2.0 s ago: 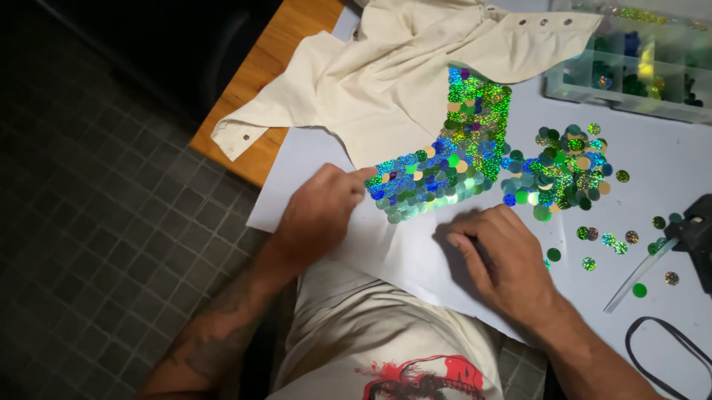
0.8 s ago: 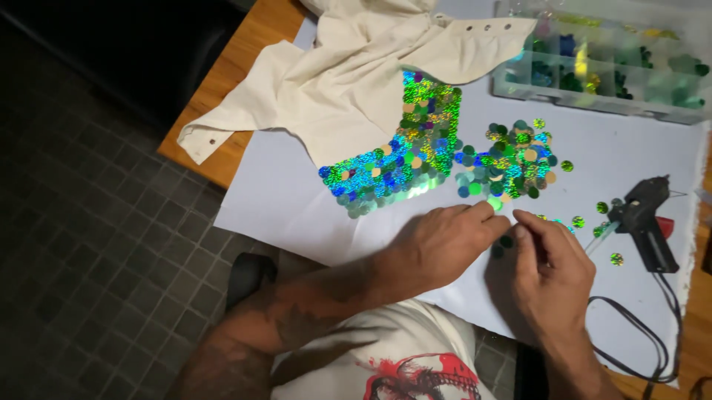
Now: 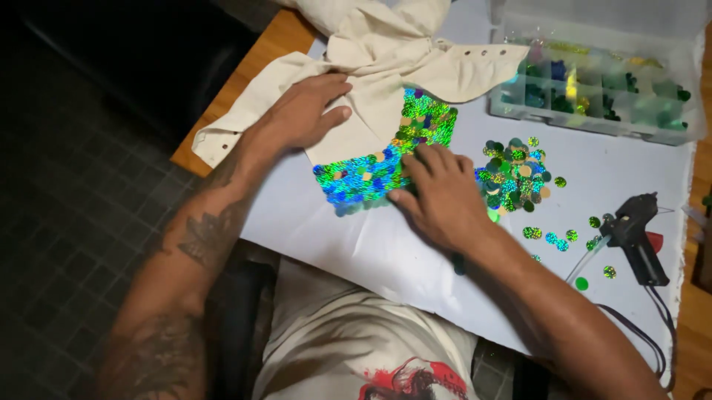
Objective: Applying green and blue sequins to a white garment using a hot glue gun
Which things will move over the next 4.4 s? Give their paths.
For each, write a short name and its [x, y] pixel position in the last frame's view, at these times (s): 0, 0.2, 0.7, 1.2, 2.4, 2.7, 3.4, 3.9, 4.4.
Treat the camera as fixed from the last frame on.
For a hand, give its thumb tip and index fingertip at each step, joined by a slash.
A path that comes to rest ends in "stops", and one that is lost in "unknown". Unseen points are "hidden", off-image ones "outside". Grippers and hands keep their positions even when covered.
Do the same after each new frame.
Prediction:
white horned garment with sequins: [362, 106] [356, 98] [357, 97] [354, 92] [356, 99] [356, 99] [356, 99] [349, 97] [346, 99]
left hand: [346, 112]/[348, 89] [351, 115]/[344, 100] [349, 125]/[356, 109] [372, 231]/[381, 201] [526, 170]/[530, 140] [487, 276]/[504, 263] [323, 197]/[329, 190] [346, 192]/[352, 167] [350, 194]/[353, 170]
right hand: [391, 193]/[404, 160] [353, 217]/[372, 189] [397, 177]/[408, 150] [426, 214]/[419, 202] [539, 159]/[542, 136] [508, 174]/[503, 142] [435, 140]/[433, 149] [368, 179]/[365, 170] [382, 159]/[385, 163]

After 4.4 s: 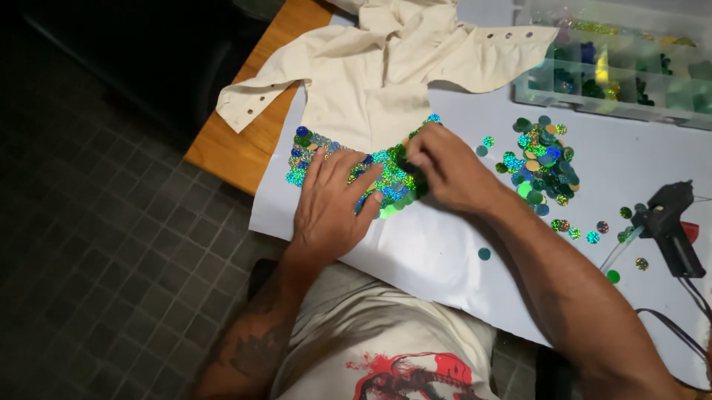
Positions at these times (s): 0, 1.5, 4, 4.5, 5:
white horned garment with sequins: [373, 91] [378, 90] hidden [394, 33] [382, 9]
left hand: [377, 191]/[380, 166] [303, 98]/[297, 95] unknown
right hand: [410, 154]/[413, 158] [444, 93]/[460, 114] unknown

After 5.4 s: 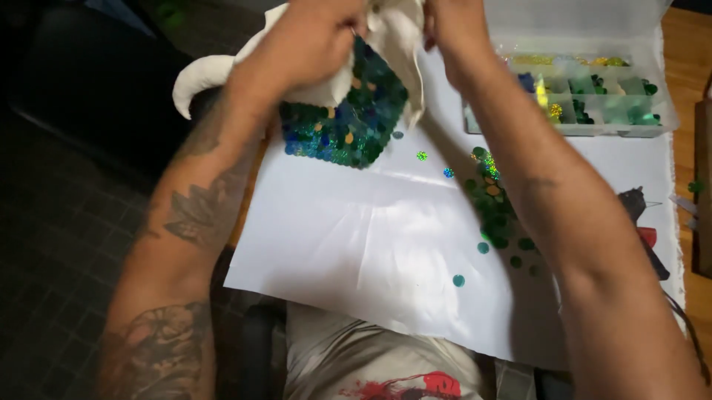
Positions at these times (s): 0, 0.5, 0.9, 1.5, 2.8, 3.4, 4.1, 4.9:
white horned garment with sequins: [345, 72] [336, 82] [335, 90] [328, 90] [321, 103] [326, 112] [337, 139] [335, 133]
left hand: [348, 35]/[361, 36] [341, 11]/[356, 29] [340, 34]/[350, 44] [383, 116]/[383, 76] [360, 154]/[384, 102] [261, 138]/[244, 132] [265, 182]/[257, 185] [345, 234]/[354, 217]
right hand: [422, 5]/[420, 7] [376, 170]/[365, 144] [351, 205]/[370, 111] [398, 81]/[403, 91] [441, 179]/[446, 150] [352, 201]/[377, 162] [373, 269]/[387, 218] [367, 230]/[365, 206]

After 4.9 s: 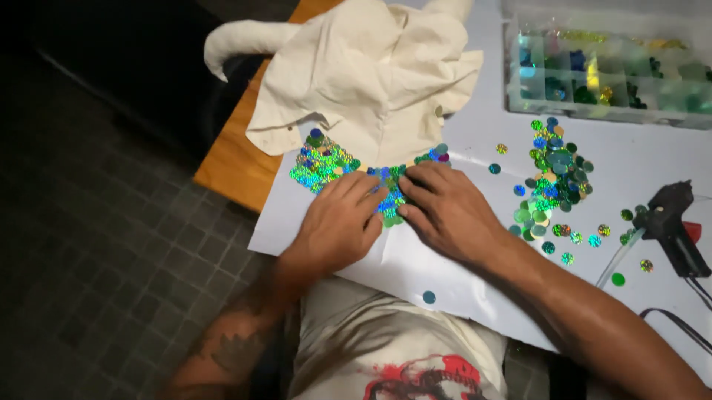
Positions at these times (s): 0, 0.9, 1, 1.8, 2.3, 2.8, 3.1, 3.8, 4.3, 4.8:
left hand: [376, 210]/[386, 193] [392, 183]/[389, 190] [393, 183]/[387, 190] [373, 206]/[371, 214] [242, 196]/[243, 219] [139, 239]/[174, 270] [97, 279]/[116, 293] [298, 195]/[288, 183] [311, 185]/[311, 172] [298, 181]/[290, 183]
right hand: [398, 208]/[397, 184] [405, 194]/[404, 185] [403, 192]/[401, 183] [435, 172]/[437, 185] [577, 90]/[557, 141] [367, 205]/[368, 162] [339, 247]/[358, 259] [451, 157]/[456, 160] [346, 243]/[344, 185] [345, 244]/[342, 185]

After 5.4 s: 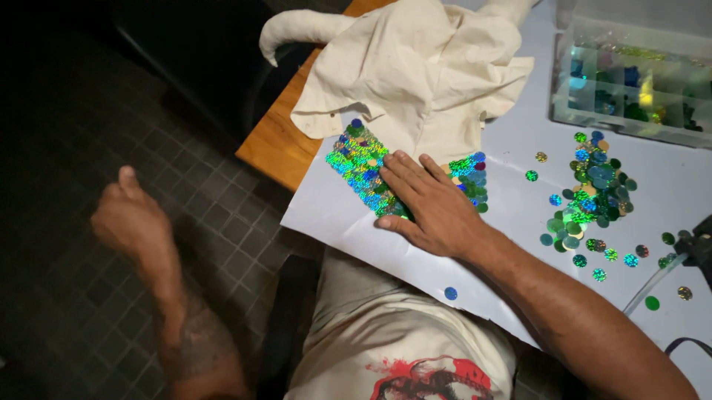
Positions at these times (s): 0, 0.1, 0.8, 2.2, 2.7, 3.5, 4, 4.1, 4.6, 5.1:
left hand: [132, 169]/[139, 192] [161, 165]/[164, 186] [348, 161]/[345, 162] [329, 160]/[349, 160] [325, 156]/[341, 151] [334, 205]/[353, 173] [342, 193]/[363, 166] [340, 192]/[363, 164] [334, 191]/[362, 164] [331, 191]/[361, 164]
right hand: [379, 225]/[380, 169] [378, 225]/[380, 170] [378, 227]/[382, 173] [377, 226]/[382, 172] [378, 228]/[382, 172] [378, 227]/[382, 173] [378, 248]/[371, 187] [382, 265]/[367, 223] [368, 267]/[359, 253] [357, 282]/[333, 239]

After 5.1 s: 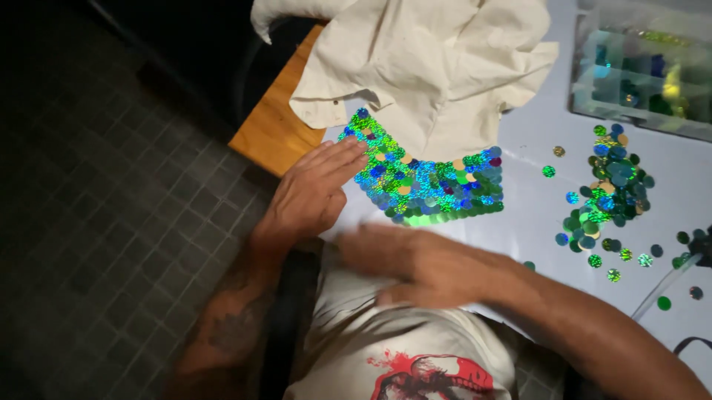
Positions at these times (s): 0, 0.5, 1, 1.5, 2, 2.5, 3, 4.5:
left hand: [337, 187]/[370, 157] [333, 184]/[367, 154] [332, 185]/[361, 144] [332, 184]/[359, 141] [332, 186]/[355, 138] [332, 186]/[340, 127] [331, 186]/[342, 128] [333, 186]/[360, 140]
right hand: [374, 295]/[344, 245] [378, 226]/[367, 160] [375, 228]/[367, 161] [374, 234]/[360, 183] [373, 190]/[377, 132] [376, 176]/[383, 125] [370, 239]/[366, 163] [427, 276]/[417, 196]

